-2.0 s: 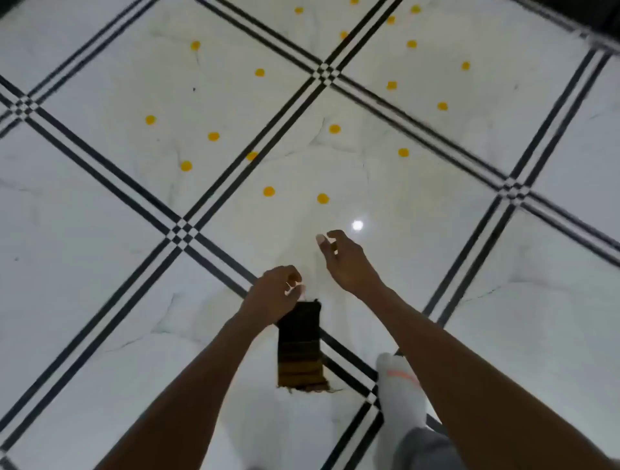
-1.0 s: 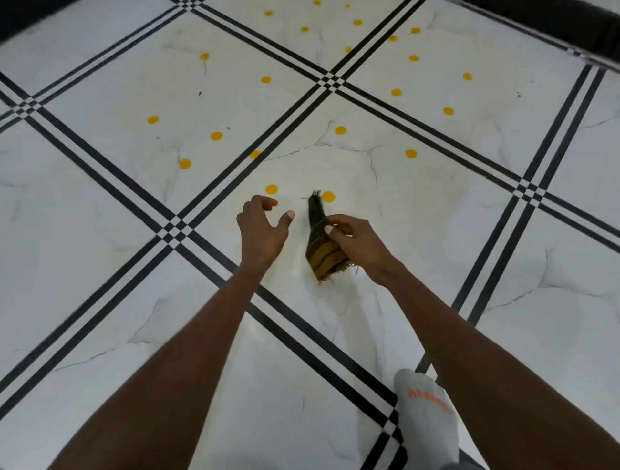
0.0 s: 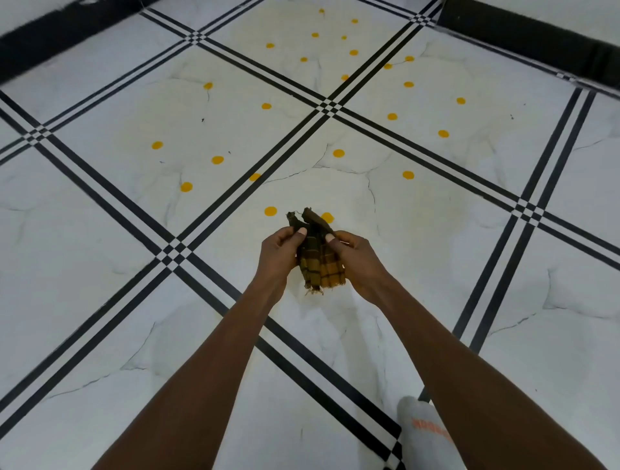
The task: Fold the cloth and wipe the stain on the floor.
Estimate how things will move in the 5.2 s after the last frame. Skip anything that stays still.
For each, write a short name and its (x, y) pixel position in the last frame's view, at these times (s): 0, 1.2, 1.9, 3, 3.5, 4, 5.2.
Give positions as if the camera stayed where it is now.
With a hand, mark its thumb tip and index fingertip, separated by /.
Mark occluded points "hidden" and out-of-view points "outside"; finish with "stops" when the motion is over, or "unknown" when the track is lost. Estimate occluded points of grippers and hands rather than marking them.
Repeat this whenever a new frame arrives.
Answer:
black and yellow plaid cloth: (317, 252) (344, 228) (339, 165) (287, 217) (317, 191) (405, 186) (444, 142)
left hand: (302, 231)/(307, 227) (244, 238)/(240, 228) (234, 215)/(222, 201) (229, 215)/(220, 195) (229, 215)/(219, 197) (315, 172)/(312, 156) (321, 174)/(319, 153)
right hand: (329, 235)/(318, 239) (329, 229)/(333, 209) (320, 166)/(324, 148) (269, 227)/(262, 203) (301, 195)/(300, 175) (389, 185)/(397, 165) (430, 138)/(433, 126)

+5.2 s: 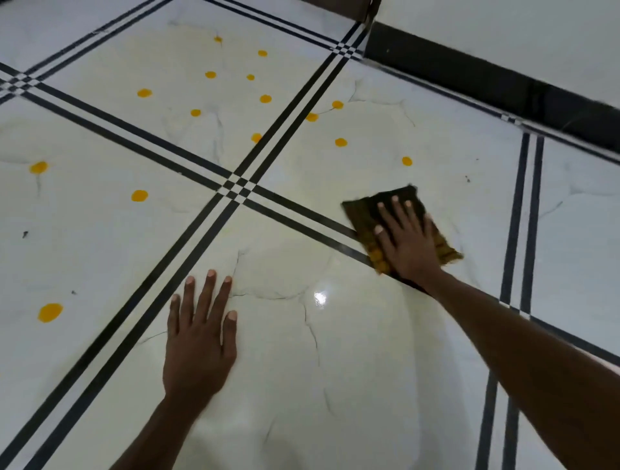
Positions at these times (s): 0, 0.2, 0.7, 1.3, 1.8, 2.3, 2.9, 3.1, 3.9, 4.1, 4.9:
black and yellow plaid cloth: (397, 231) (387, 204) (377, 202) (391, 295) (347, 301) (389, 234) (376, 288) (361, 225) (407, 220) (410, 222) (349, 173)
left hand: (229, 317)/(224, 279) (230, 316)/(224, 278) (229, 315)/(223, 279) (233, 314)/(224, 282) (338, 274)/(326, 269) (359, 235)/(356, 223) (279, 261)/(268, 236) (277, 259)/(264, 227) (272, 258)/(265, 227) (283, 240)/(267, 224) (295, 194)/(289, 169)
right hand: (380, 229)/(380, 206) (363, 194)/(372, 176) (352, 194)/(363, 176) (362, 286)/(378, 264) (354, 289)/(361, 244) (402, 262)/(402, 234) (351, 273)/(362, 245) (337, 212)/(350, 196) (385, 203)/(398, 185) (388, 213)/(399, 194) (333, 169)/(332, 149)

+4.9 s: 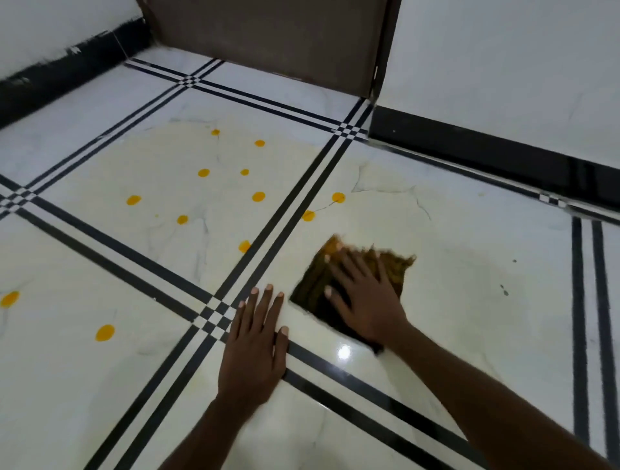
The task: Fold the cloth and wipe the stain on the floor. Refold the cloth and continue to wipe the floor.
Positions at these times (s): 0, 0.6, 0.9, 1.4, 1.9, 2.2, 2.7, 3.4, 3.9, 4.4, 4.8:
black and yellow plaid cloth: (351, 291) (314, 262) (328, 219) (332, 220) (291, 204) (276, 216) (277, 268) (317, 272) (296, 313) (315, 277) (299, 266)
left hand: (283, 328)/(277, 292) (285, 327)/(267, 290) (284, 326)/(266, 288) (221, 306)/(202, 279) (227, 307)/(205, 279) (225, 305)/(205, 278) (223, 307)/(202, 281) (218, 304)/(202, 282) (257, 311)/(237, 301) (317, 249)/(310, 237) (271, 230)/(252, 216)
right hand: (330, 288)/(330, 259) (295, 270)/(288, 245) (301, 216)/(308, 198) (315, 213)/(318, 196) (274, 203)/(263, 188) (258, 217)/(254, 202) (265, 277)/(249, 261) (302, 280)/(291, 259) (295, 298)/(283, 277) (353, 266)/(333, 283) (346, 260)/(336, 251)

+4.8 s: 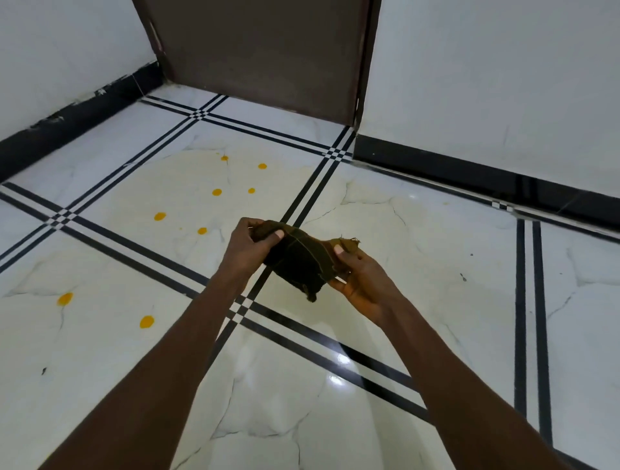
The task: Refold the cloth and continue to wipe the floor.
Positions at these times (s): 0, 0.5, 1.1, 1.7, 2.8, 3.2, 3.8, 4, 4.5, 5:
black and yellow plaid cloth: (302, 258) (310, 262) (307, 271) (298, 289) (294, 280) (290, 263) (281, 253) (292, 243) (287, 229) outside
left hand: (281, 232)/(267, 223) (312, 273)/(302, 266) (300, 266)/(297, 265) (295, 219)/(300, 228) (262, 253)/(278, 275) (250, 233)/(260, 237) (255, 219)/(252, 213) (259, 224)/(252, 209) (248, 212)/(245, 217) outside
right hand: (336, 252)/(329, 247) (320, 252)/(316, 245) (323, 258)/(313, 252) (325, 294)/(328, 254) (302, 245)/(292, 246) (323, 231)/(314, 232) (314, 252)/(313, 232) (320, 231)/(322, 220) (316, 196)/(317, 212) unknown

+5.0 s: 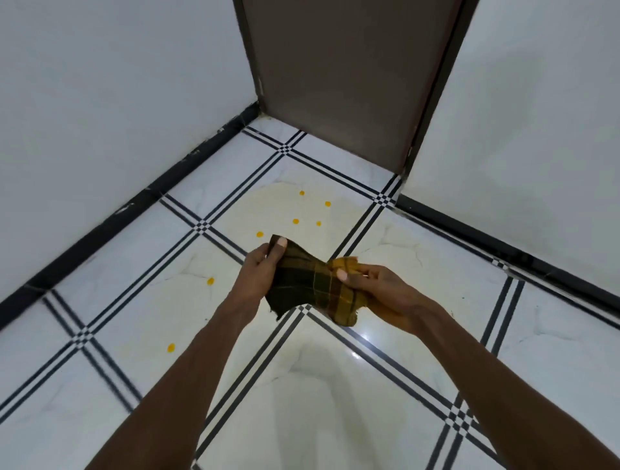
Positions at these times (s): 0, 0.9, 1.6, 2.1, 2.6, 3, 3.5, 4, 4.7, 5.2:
black and yellow plaid cloth: (312, 283) (113, 411) (187, 368) (189, 383) (193, 382) (205, 374) (221, 362) (220, 360) (201, 319) (219, 316)
left hand: (285, 238)/(293, 251) (70, 365)/(84, 363) (163, 352)/(167, 350) (172, 318)/(174, 316) (188, 367)/(190, 364) (187, 360)/(186, 353) (173, 317)/(173, 307) (163, 312)/(170, 299) (160, 311)/(162, 297) (161, 311)/(163, 297)
right hand: (341, 273)/(331, 276) (127, 395)/(128, 385) (174, 378)/(178, 365) (190, 368)/(204, 358) (209, 373)/(213, 370) (227, 371)/(235, 368) (212, 355)/(228, 341) (210, 356)/(223, 339) (189, 318)/(202, 305) (207, 313)/(220, 301)

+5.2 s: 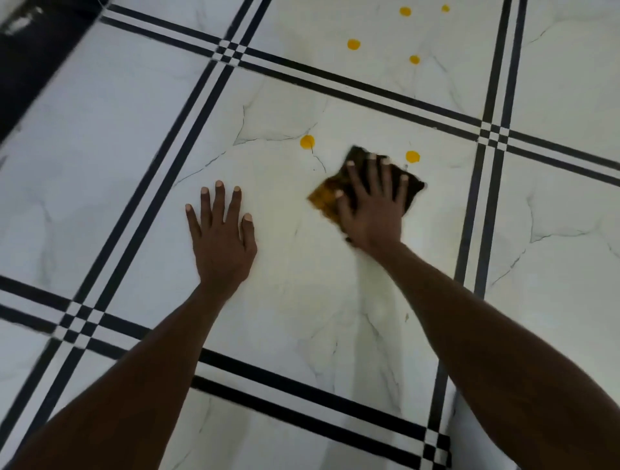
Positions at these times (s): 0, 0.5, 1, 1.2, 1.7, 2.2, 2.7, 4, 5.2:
black and yellow plaid cloth: (365, 194) (431, 166) (370, 119) (290, 143) (286, 141) (333, 114) (373, 94) (350, 158) (414, 26)
left hand: (243, 216)/(232, 188) (245, 169)/(237, 142) (247, 165)/(237, 138) (245, 166)/(237, 138) (242, 166)/(237, 137) (252, 150)/(239, 135) (253, 150)/(241, 133) (343, 104)/(342, 100) (374, 30)/(385, 18)
right hand: (340, 194)/(351, 167) (410, 154)/(422, 131) (348, 117)/(351, 93) (271, 146)/(266, 120) (268, 144)/(265, 117) (313, 114)/(315, 92) (352, 92)/(359, 73) (359, 139)/(362, 138) (445, 54)/(440, 49)

